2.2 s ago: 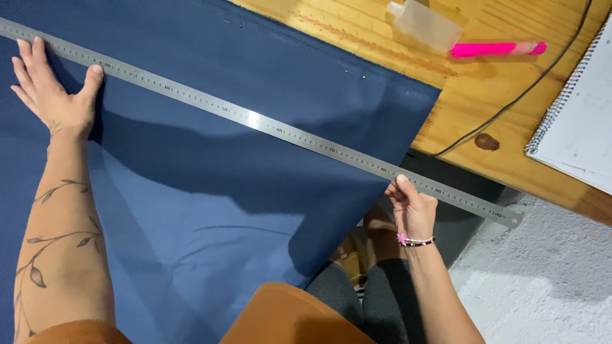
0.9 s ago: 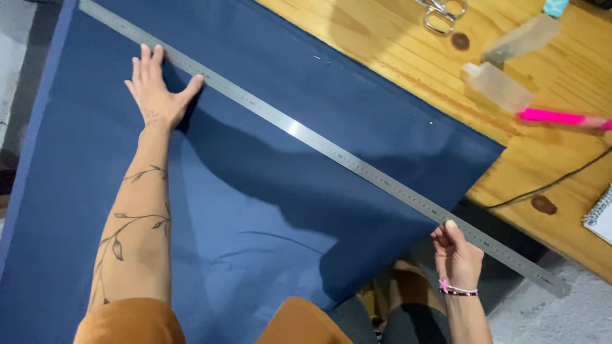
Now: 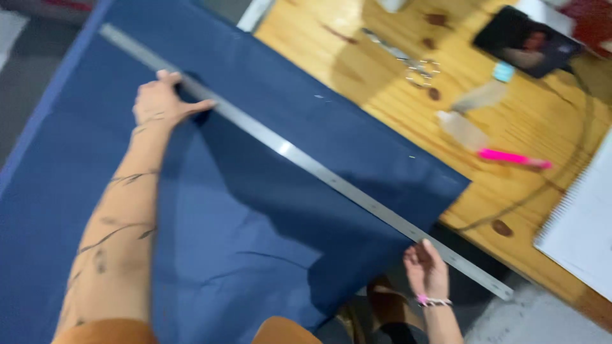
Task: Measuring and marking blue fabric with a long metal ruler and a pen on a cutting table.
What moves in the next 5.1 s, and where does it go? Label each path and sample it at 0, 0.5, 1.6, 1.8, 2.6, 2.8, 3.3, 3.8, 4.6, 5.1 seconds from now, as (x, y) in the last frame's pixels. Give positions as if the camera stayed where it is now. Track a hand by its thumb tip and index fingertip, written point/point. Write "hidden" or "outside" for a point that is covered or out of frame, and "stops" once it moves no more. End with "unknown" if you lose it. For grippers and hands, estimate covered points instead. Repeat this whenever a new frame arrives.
long metal ruler: (277, 143) (283, 155) (276, 128) (243, 105) (267, 119) (268, 120) (267, 118) (270, 120) (263, 122) (251, 157)
orange ballpoint pen: hidden outside (185, 1) outside outside outside outside outside (286, 175) (366, 231)
left hand: (217, 104)/(182, 84) (206, 100)/(171, 81) (233, 100)/(197, 71) (223, 90)/(203, 70) (221, 85)/(206, 66) (220, 84)/(207, 66) (229, 88)/(203, 65) (247, 98)/(201, 66) (235, 106)/(195, 79) (216, 142)/(188, 129)
right hand: (424, 243)/(423, 245) (418, 280)/(414, 270) (172, 14)/(184, 2) outside (98, 6)/(94, 3) (94, 7)/(91, 5) (98, 6)/(94, 4) (98, 8)/(94, 6) (296, 153)/(288, 143) (371, 211)/(357, 201)

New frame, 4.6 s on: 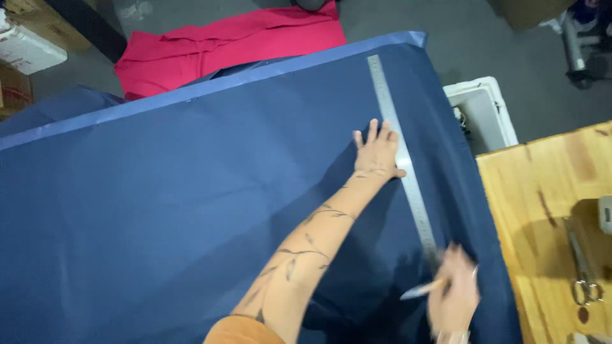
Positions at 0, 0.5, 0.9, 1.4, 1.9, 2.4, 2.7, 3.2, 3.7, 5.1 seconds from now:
long metal ruler: (417, 208) (392, 230) (356, 240) (254, 248) (194, 265) (154, 291) (165, 293) (256, 254) (276, 246) (121, 280)
orange ballpoint pen: (435, 285) outside outside outside outside outside outside (317, 274) (324, 305) outside
left hand: (404, 177)/(392, 135) (377, 197)/(366, 171) outside outside (179, 294)/(163, 270) (148, 294)/(130, 262) (97, 304)/(86, 280) (114, 283)/(109, 260) (121, 284)/(111, 264) (83, 234)/(54, 207)
right hand: (447, 269)/(444, 254) outside/(445, 335) outside outside/(321, 340) outside outside outside/(212, 341) (329, 250)/(314, 241) (347, 277)/(346, 262) outside

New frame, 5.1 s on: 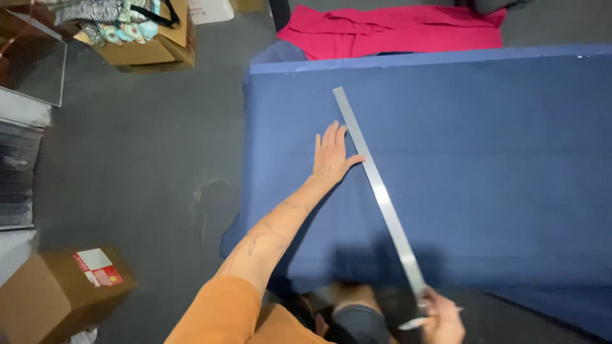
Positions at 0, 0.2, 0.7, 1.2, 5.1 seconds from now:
long metal ruler: (385, 205) (358, 206) (349, 211) (350, 221) (352, 250)
orange ballpoint pen: (426, 320) (372, 311) (385, 261) (419, 198) hidden
left hand: (364, 159)/(344, 130) (361, 168)/(351, 131) (350, 173)/(347, 128) (351, 172)/(347, 126) unknown
right hand: (434, 303)/(429, 291) (375, 295)/(376, 284) (409, 251)/(403, 236) (349, 246)/(348, 246) outside

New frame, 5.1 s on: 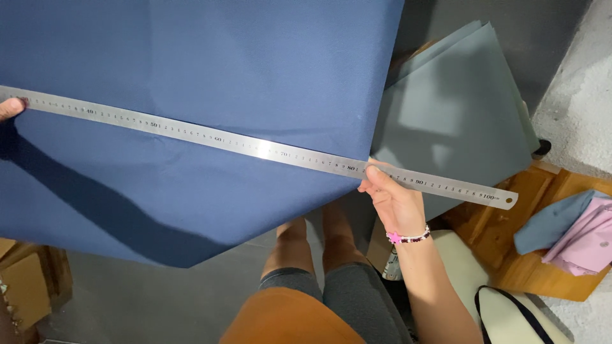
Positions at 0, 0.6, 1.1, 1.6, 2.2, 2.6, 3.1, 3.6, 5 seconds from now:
long metal ruler: (163, 125) (166, 127) (157, 127) (161, 126) (169, 127) (169, 125) (171, 125) (171, 125) (151, 109)
right hand: (373, 172)/(368, 159) (370, 164)/(371, 162) (374, 166)/(378, 170) (374, 168)/(378, 165) (376, 165)/(376, 177) (377, 165)/(375, 179) (380, 165)/(377, 176) (382, 163)/(377, 163) unknown

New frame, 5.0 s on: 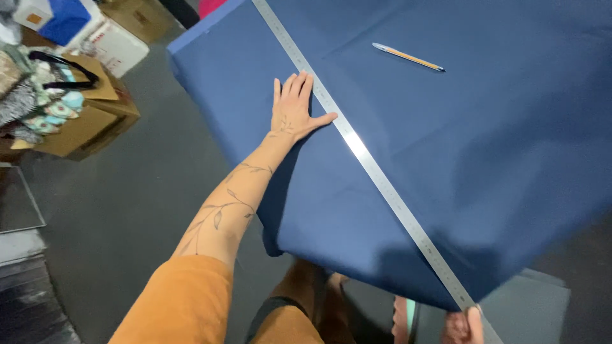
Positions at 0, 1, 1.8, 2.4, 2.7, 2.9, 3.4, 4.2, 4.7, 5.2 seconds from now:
long metal ruler: (361, 153) (366, 139) (314, 23) (310, 22) (310, 20) (309, 20) (308, 18) (368, 160) (368, 166) (391, 183)
orange ballpoint pen: (408, 56) (380, 19) outside outside outside outside outside (383, 215) (406, 238) (438, 244)
left hand: (337, 117)/(312, 78) (345, 127)/(322, 86) (335, 118)/(335, 88) (301, 142)/(297, 116) (295, 154)/(289, 130) (303, 151)/(295, 127) (329, 118)/(319, 95) (347, 128)/(318, 89) (343, 114)/(323, 86) (336, 108)/(324, 79)

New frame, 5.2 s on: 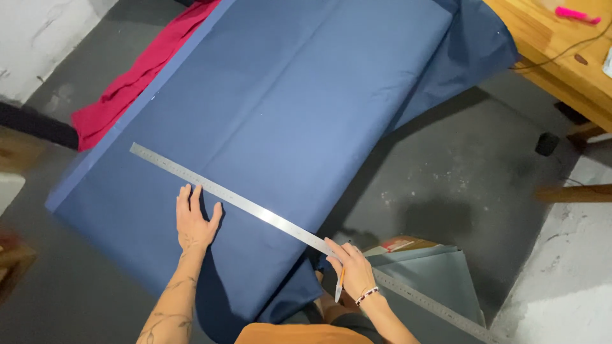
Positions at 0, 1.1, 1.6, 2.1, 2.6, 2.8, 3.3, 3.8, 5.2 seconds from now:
long metal ruler: (298, 233) (299, 196) (298, 145) (267, 140) stops
orange ballpoint pen: (340, 279) (350, 231) (299, 155) (258, 174) (314, 278) (293, 285) hidden hidden (344, 252)
large blue fabric sheet: (273, 129) (273, 129) (273, 129) (273, 129) (273, 129) (271, 140) (260, 158) (235, 186) (254, 141)
left hand: (217, 204)/(198, 185) (222, 205)/(193, 184) (224, 205)/(197, 187) (219, 208)/(192, 190) (81, 249)/(74, 255) (127, 242)/(131, 257) (126, 251)/(127, 263) (94, 282)/(91, 297) (235, 292)/(211, 276)
right hand: (330, 257)/(327, 240) (328, 212)/(329, 197) (296, 150)/(286, 141) (255, 162)/(260, 163) (310, 274)/(317, 266) (293, 273)/(295, 271) (276, 288)/(281, 293) (247, 326)/(252, 340) (340, 247)/(338, 246)

